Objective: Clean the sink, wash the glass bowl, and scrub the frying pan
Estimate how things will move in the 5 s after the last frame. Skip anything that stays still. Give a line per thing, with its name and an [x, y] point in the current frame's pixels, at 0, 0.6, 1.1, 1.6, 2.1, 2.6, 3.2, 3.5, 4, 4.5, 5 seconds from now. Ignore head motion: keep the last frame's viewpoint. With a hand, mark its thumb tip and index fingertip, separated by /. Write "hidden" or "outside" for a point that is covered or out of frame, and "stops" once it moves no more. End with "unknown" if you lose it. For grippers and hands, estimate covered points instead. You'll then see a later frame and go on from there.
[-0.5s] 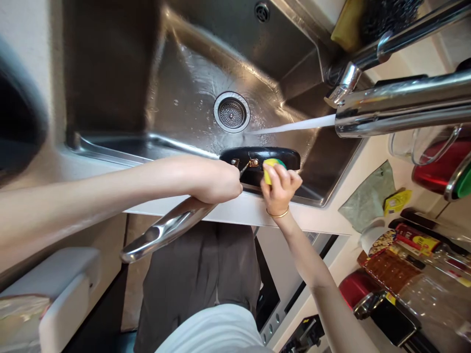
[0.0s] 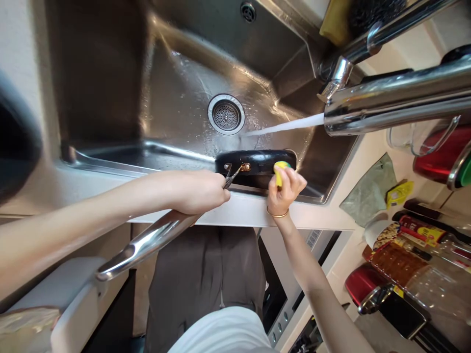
small black frying pan with dotted steel base: [255, 165] [258, 158] [257, 156] [256, 156] [253, 163] [252, 165] [249, 165] [249, 163] [249, 162] [248, 155] [248, 156]
yellow and green sponge: [280, 173] [253, 172] [291, 158] [291, 158] [279, 159] [288, 169] [272, 165] [285, 158] [280, 159] [264, 160] [277, 161]
left hand: [231, 197]/[218, 202] [224, 195]/[212, 201] [218, 193]/[205, 197] [210, 195]/[198, 196] [210, 200]/[198, 202] [206, 204]/[193, 204] [207, 201]/[195, 206] [207, 199]/[195, 205] [230, 180]/[217, 192] [225, 180]/[219, 195] [226, 180]/[217, 197]
right hand: [274, 177]/[273, 166] [250, 178]/[248, 167] [290, 160]/[284, 151] [288, 159]/[283, 152] [281, 159]/[277, 151] [284, 172]/[281, 163] [272, 167]/[269, 158] [284, 159]/[279, 153] [272, 165]/[272, 151] [271, 166]/[264, 155] [277, 166]/[273, 158]

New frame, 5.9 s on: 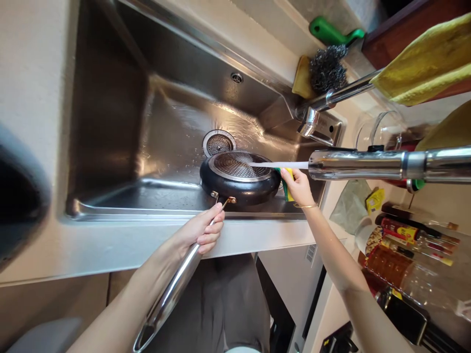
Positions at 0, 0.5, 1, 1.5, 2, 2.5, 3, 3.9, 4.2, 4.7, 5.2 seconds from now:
small black frying pan with dotted steel base: [240, 176] [230, 176] [222, 176] [207, 166] [203, 164] [204, 162] [202, 165] [170, 156] [174, 156] [184, 157] [180, 162]
yellow and green sponge: [288, 184] [271, 186] [264, 187] [247, 174] [242, 169] [242, 177] [243, 182] [242, 171] [249, 181] [249, 177] [251, 169]
left hand: [222, 203]/[217, 219] [231, 208]/[226, 226] [227, 214]/[224, 233] [222, 203]/[217, 221] [224, 203]/[220, 221] [226, 204]/[222, 221] [223, 204]/[218, 222] [178, 226]/[175, 252] [178, 231]/[173, 255] [188, 228]/[184, 252] [194, 232]/[190, 251]
right hand: [281, 169]/[278, 174] [267, 183]/[266, 178] [262, 187]/[259, 183] [246, 172]/[241, 171] [239, 166]/[236, 171] [240, 172]/[238, 177] [242, 185]/[239, 185] [240, 154]/[232, 156] [246, 157]/[237, 160] [250, 147]/[236, 155] [246, 161]/[247, 158]

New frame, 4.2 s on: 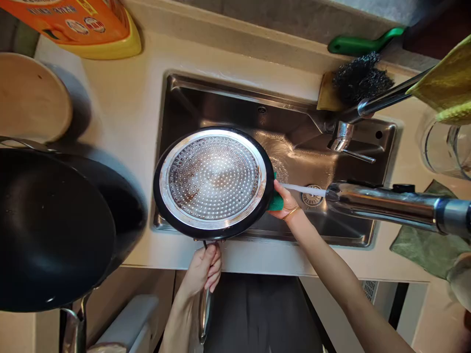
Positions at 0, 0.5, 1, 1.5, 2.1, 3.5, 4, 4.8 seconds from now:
small black frying pan with dotted steel base: [213, 182] [220, 184] [217, 187] [226, 191] [235, 209] [203, 223] [161, 259] hidden
yellow and green sponge: [277, 201] [278, 195] [281, 186] [268, 174] [255, 161] stops
steel wool scrubber: [361, 81] [361, 81] [361, 81] [361, 81] [361, 86] hidden [303, 204] [303, 204]
left hand: [215, 246]/[211, 265] [221, 245]/[219, 264] [227, 248]/[224, 264] [229, 252]/[226, 267] [239, 269]/[236, 285] [228, 299]/[226, 318] outside outside
right hand: [270, 181]/[263, 183] [276, 168]/[263, 176] [274, 180]/[276, 176] [272, 173]/[272, 170] [344, 75]/[366, 41] [356, 156]/[353, 154] unknown

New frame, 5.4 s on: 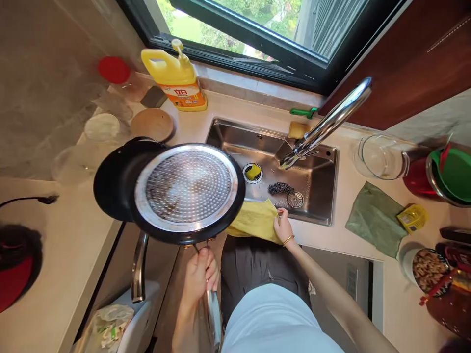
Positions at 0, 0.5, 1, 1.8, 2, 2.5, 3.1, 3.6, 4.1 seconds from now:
small black frying pan with dotted steel base: [188, 192] [245, 204] [249, 206] [247, 207] [247, 208] [247, 211] [247, 211] [249, 208] [252, 205]
steel wool scrubber: [280, 188] [280, 188] [280, 188] [279, 187] [277, 187] [279, 185] [291, 178] [286, 193] [276, 201]
yellow cloth: [255, 220] [272, 232] stops
left hand: [207, 249]/[207, 268] [246, 240]/[243, 253] [250, 241]/[249, 255] [248, 242]/[247, 254] [247, 242]/[246, 255] [247, 246]/[247, 257] [247, 243]/[246, 254] [248, 243]/[246, 253] [248, 242]/[249, 244]
right hand: [275, 218]/[277, 212] [287, 215]/[284, 210] [279, 218]/[277, 216] [281, 192]/[280, 185] [276, 192]/[273, 184] [275, 188]/[274, 186] [284, 178]/[289, 167] [277, 193]/[273, 190] [263, 214]/[250, 211]

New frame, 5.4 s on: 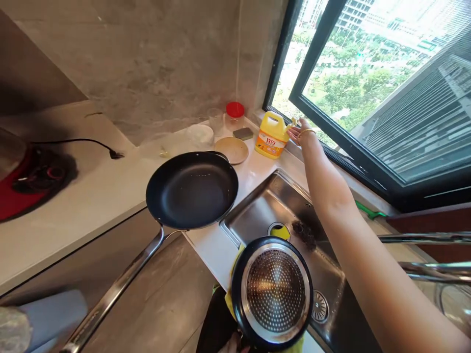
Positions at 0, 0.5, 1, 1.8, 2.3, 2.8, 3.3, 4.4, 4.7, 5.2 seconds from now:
small black frying pan with dotted steel base: hidden hidden [276, 285] [273, 276] [274, 276] [272, 274] [270, 276] [271, 285] stops

